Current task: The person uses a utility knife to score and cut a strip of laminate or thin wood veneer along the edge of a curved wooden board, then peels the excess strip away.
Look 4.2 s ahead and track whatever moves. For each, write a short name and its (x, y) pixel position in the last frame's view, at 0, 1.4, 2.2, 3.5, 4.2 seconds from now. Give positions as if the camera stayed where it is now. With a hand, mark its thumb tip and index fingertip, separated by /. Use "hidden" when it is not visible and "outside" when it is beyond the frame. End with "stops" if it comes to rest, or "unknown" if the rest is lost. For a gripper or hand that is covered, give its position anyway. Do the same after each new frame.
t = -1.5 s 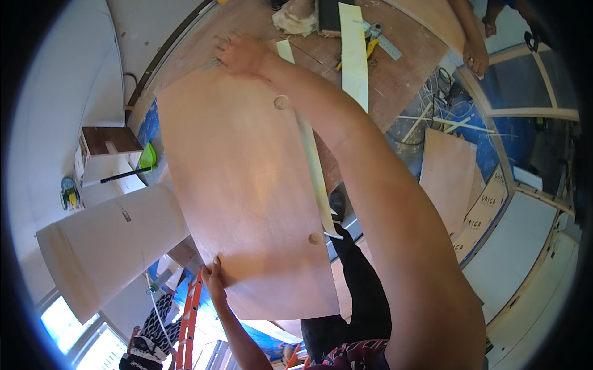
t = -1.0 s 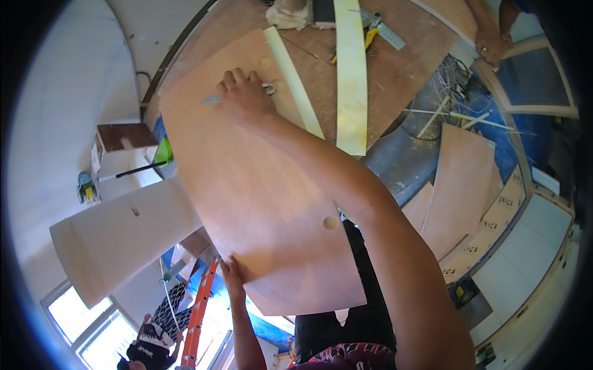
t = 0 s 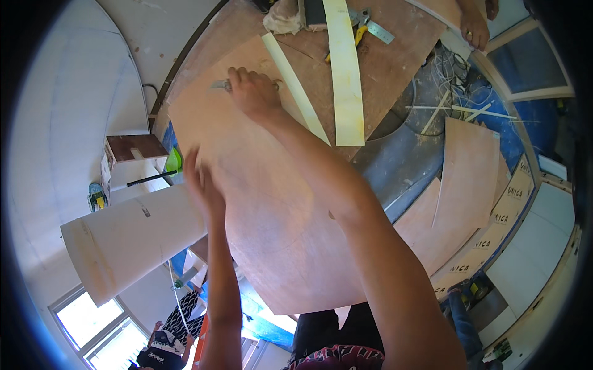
plywood door panel with hinge holes: (267, 180) (263, 166) stops
metal utility knife: (225, 85) (280, 43) hidden hidden hidden
narrow cream laminate strip: (306, 106) (280, 93) stops
left hand: (207, 164)/(199, 149) (253, 54)/(250, 41) stops
right hand: (229, 87)/(234, 73) (281, 52)/(286, 44) (261, 58)/(270, 57) (272, 64)/(276, 57) (275, 77)/(281, 73)

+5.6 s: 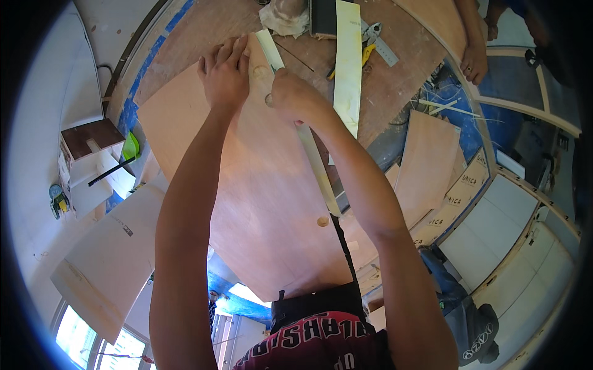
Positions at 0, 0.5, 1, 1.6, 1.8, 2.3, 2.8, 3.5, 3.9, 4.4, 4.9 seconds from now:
metal utility knife: (276, 70) (271, 60) (266, 50) (263, 46) (266, 48) (277, 58) (274, 59) (270, 61) (286, 58) (273, 47) (289, 57)
right hand: (279, 97)/(287, 86) (289, 86)/(296, 72) (268, 68)/(273, 60) (271, 79)/(275, 73) (274, 86)/(276, 72) (279, 83)/(287, 72) (267, 69)/(266, 63) (277, 83)/(280, 74) (289, 76)/(293, 62) (276, 62)/(279, 62) (283, 71)/(294, 64)

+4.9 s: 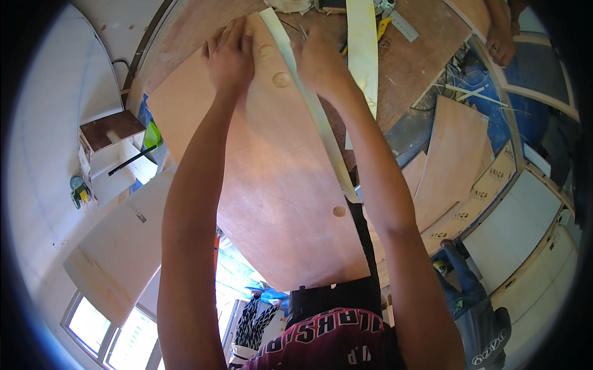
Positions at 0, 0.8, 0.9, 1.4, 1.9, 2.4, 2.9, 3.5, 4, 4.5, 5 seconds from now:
metal utility knife: (303, 34) (291, 55) (287, 51) (300, 76) (287, 46) (288, 50) (305, 67) (325, 137) (285, 46) (292, 63) (315, 119)
left hand: (253, 31)/(246, 15) (270, 34)/(264, 12) (268, 33)/(263, 11) (267, 33)/(261, 13) (262, 30)/(260, 13) (265, 30)/(261, 13) (262, 30)/(259, 13) (260, 30)/(257, 12) unknown
right hand: (297, 48)/(309, 41) (295, 76)/(300, 67) (295, 74)/(299, 65) (311, 99)/(312, 88) (299, 68)/(301, 58) (296, 74)/(300, 71) (317, 100)/(319, 90) (333, 154)/(335, 147) (291, 70)/(298, 60) (300, 89)/(302, 80) (322, 142)/(325, 138)

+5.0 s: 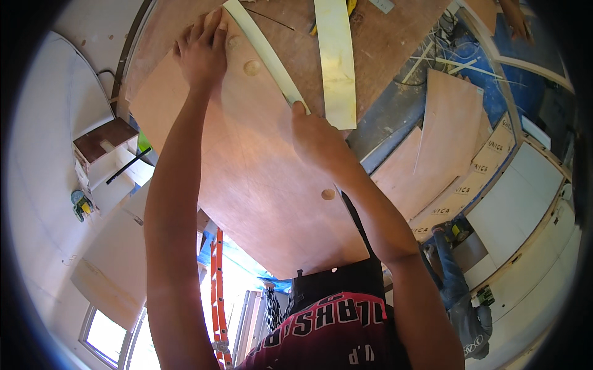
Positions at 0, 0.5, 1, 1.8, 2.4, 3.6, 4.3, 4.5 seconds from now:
metal utility knife: (291, 105) (250, 37) (248, 28) (274, 41) (279, 35) hidden hidden hidden
narrow cream laminate strip: (290, 91) (290, 91) (290, 91) (265, 60) (288, 99) (299, 102) (306, 117) (305, 118)
right hand: (301, 127)/(304, 122) (258, 62)/(265, 48) (256, 57)/(262, 43) (279, 55)/(288, 43) (281, 61)/(286, 59) (304, 138)/(306, 128) (322, 168)/(324, 160) (319, 167)/(321, 158)

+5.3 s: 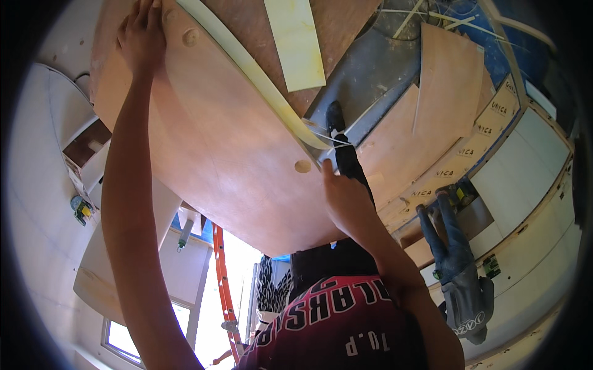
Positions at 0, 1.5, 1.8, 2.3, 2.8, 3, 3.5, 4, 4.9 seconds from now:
plywood door panel with hinge holes: (218, 129) (209, 130) (211, 128) (210, 126) (203, 124) stops
metal utility knife: (318, 164) (397, 119) (356, 38) (222, 5) outside outside outside outside outside
narrow cream laminate strip: (259, 79) (383, 19) outside outside hidden hidden hidden hidden hidden
left hand: (155, 5)/outside (163, 2)/outside (164, 1)/outside (163, 1)/outside (166, 3)/outside stops
right hand: (329, 182)/(330, 172) (374, 108)/(377, 108) (349, 51)/(355, 34) (225, 20)/outside (183, 13)/outside (176, 11)/outside (189, 17)/(194, 2) outside (179, 5)/outside

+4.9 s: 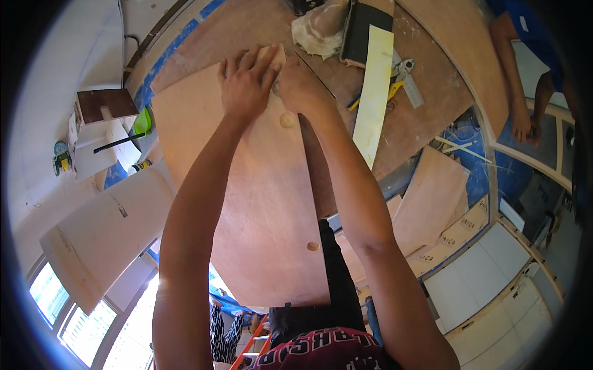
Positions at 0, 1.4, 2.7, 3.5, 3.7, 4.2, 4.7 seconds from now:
metal utility knife: (285, 54) (290, 57) (271, 42) (312, 177) (318, 199) (332, 249) (342, 237)
left hand: (276, 67)/(274, 47) (270, 63)/(248, 42) (261, 57)/(245, 41) (260, 58)/(244, 39) (264, 56)/(247, 38) (269, 52)/(253, 32) (210, 232)/(197, 227)
right hand: (281, 75)/(291, 71) (290, 65)/(297, 61) (278, 63)/(279, 61) (275, 67)/(284, 57) (296, 62)/(301, 59) (324, 253)/(329, 241) (312, 249)/(318, 236)

